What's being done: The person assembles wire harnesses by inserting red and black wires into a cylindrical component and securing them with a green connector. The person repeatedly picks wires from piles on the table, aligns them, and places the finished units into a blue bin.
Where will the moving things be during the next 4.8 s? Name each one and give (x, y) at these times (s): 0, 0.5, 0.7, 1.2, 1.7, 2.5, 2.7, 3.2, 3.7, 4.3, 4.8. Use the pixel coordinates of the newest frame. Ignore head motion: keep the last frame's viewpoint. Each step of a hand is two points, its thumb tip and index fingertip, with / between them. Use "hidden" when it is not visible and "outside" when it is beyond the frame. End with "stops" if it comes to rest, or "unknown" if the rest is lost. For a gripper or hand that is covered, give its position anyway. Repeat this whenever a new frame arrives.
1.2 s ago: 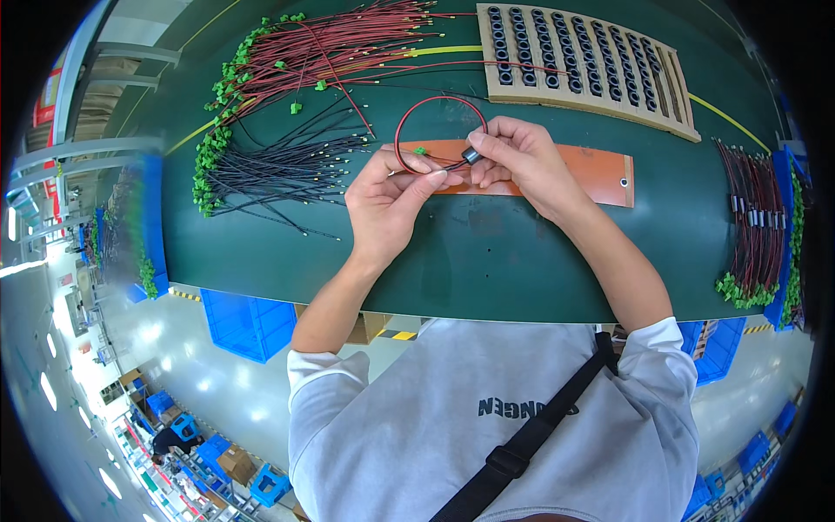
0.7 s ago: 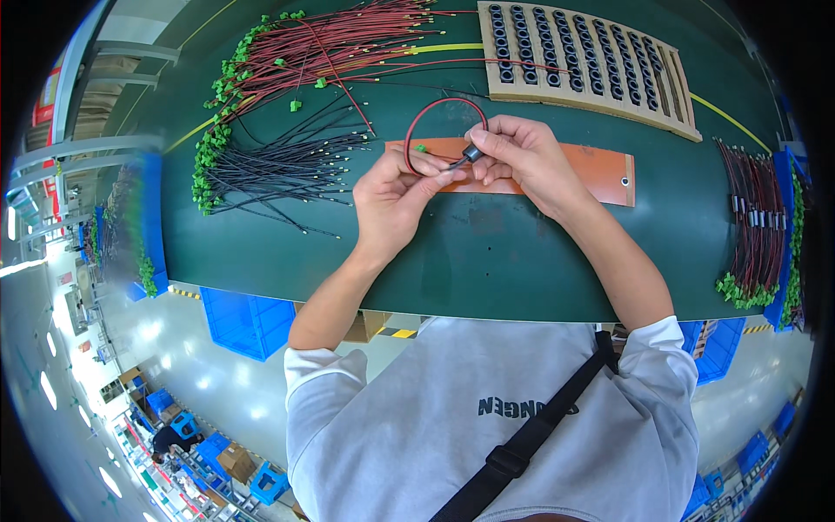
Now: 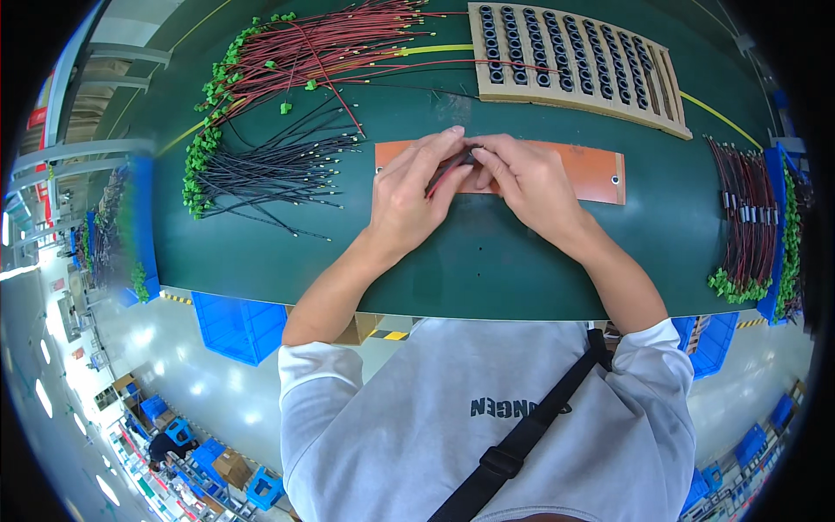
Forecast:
red and black wire harness with cylindrical ferrite core: (463, 158) (480, 154) (523, 154) (508, 158) (511, 158) (511, 165) (511, 165) (510, 166) (479, 168) stops
left hand: (462, 166)/(461, 134) (493, 172)/(497, 138) (521, 147)/(524, 142) (521, 156)/(524, 155) (522, 155)/(522, 152) (530, 162)/(527, 167) (529, 163)/(528, 166) (531, 165)/(530, 169) (468, 98)/(477, 104) (456, 172)/(468, 161) (474, 188)/(478, 164)
right hand: (480, 155)/(474, 146) (591, 145)/(583, 139) (583, 151)/(574, 144) (575, 142)/(561, 143) (565, 150)/(559, 151) (557, 154)/(553, 157) (557, 153)/(553, 157) (556, 156)/(553, 157) (567, 161)/(576, 169) (567, 169)/(574, 174) (565, 169)/(575, 177)

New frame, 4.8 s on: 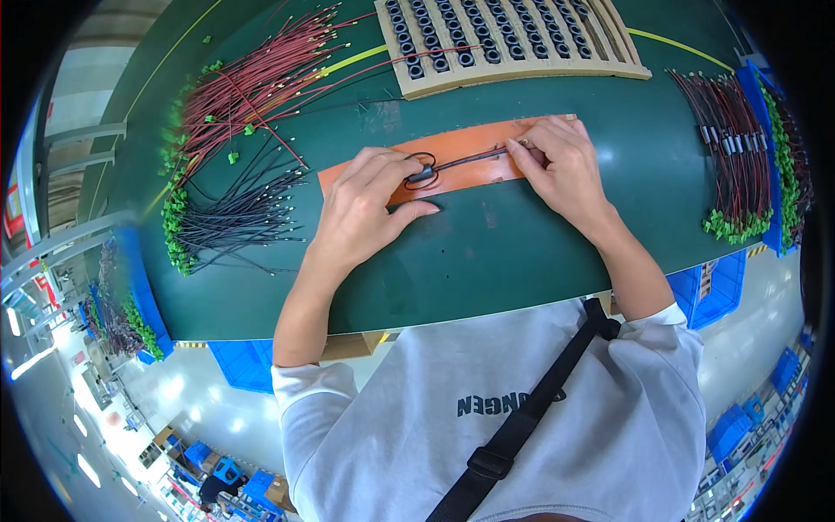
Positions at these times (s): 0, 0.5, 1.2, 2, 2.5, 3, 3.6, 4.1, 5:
red and black wire harness with cylindrical ferrite core: (421, 172) (442, 165) (475, 155) (493, 147) (508, 151) (512, 145) (487, 157) (478, 162) (478, 169)
left hand: (421, 192)/(418, 168) (452, 174)/(441, 162) (488, 163)/(475, 139) (521, 137)/(518, 131) (532, 147)/(527, 152) (540, 142)/(529, 154) (529, 135)/(527, 136) (474, 181)/(481, 151) (474, 182)/(477, 157)
right hand: (513, 146)/(527, 151) (512, 151)/(526, 154) (539, 143)/(555, 152) (544, 135)/(559, 147) (547, 139)/(561, 151) (546, 125)/(563, 143) (544, 125)/(559, 141) (548, 168)/(586, 166) (553, 119)/(571, 135)

